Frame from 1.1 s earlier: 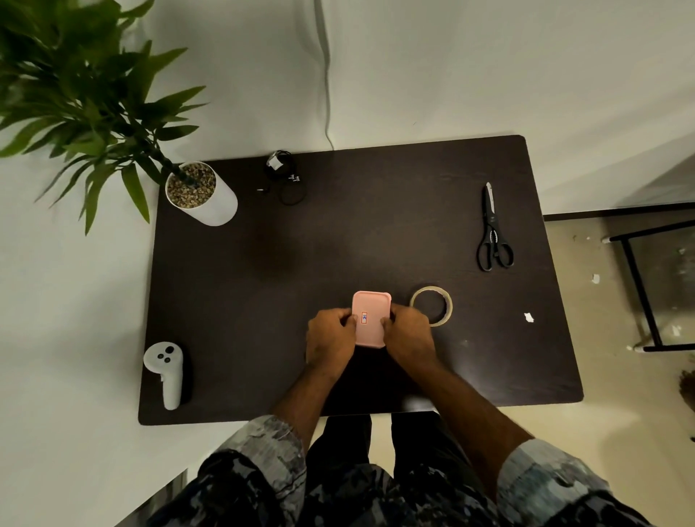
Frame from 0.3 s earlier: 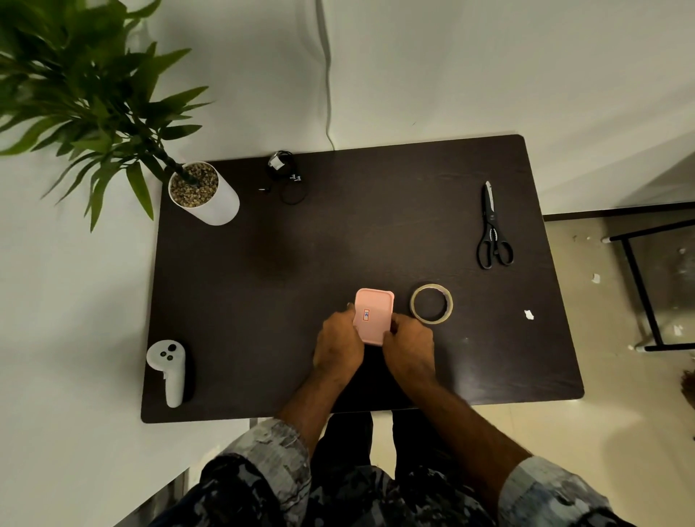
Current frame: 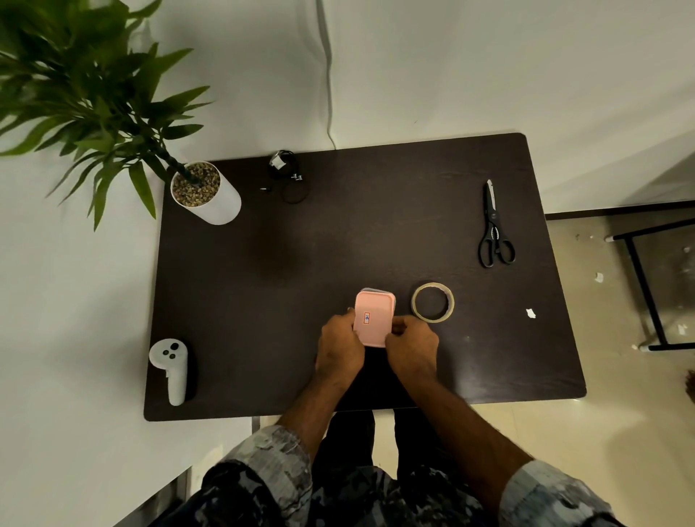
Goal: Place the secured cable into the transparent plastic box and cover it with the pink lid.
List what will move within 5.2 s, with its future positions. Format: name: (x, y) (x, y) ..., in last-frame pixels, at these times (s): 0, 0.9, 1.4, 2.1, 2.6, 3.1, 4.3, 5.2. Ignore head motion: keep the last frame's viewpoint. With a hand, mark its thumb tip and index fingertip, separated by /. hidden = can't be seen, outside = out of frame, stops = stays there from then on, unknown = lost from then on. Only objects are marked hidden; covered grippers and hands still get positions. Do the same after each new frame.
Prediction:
plastic box with pink lid: (375, 317) (376, 315) (379, 316) (378, 315) (378, 315) (362, 305) (372, 267) (374, 247)
roll of beige tape: (432, 302) (432, 302) (432, 302) (432, 302) (432, 302) (445, 295) (451, 244) (452, 242)
black scissors: (494, 227) (494, 227) (494, 227) (494, 227) (494, 227) (494, 227) (498, 220) (501, 209)
left hand: (355, 317)/(358, 320) (360, 322)/(356, 321) (367, 315)/(362, 284) (376, 343)/(360, 284) (376, 337)/(362, 282) (355, 331)/(337, 276) (369, 290)/(353, 267) (369, 261)/(347, 236)
right hand: (392, 332)/(394, 320) (394, 324)/(398, 317) (393, 322)/(393, 289) (389, 331)/(392, 285) (387, 333)/(390, 287) (424, 332)/(425, 302) (484, 257)/(504, 237) (461, 251)/(467, 233)

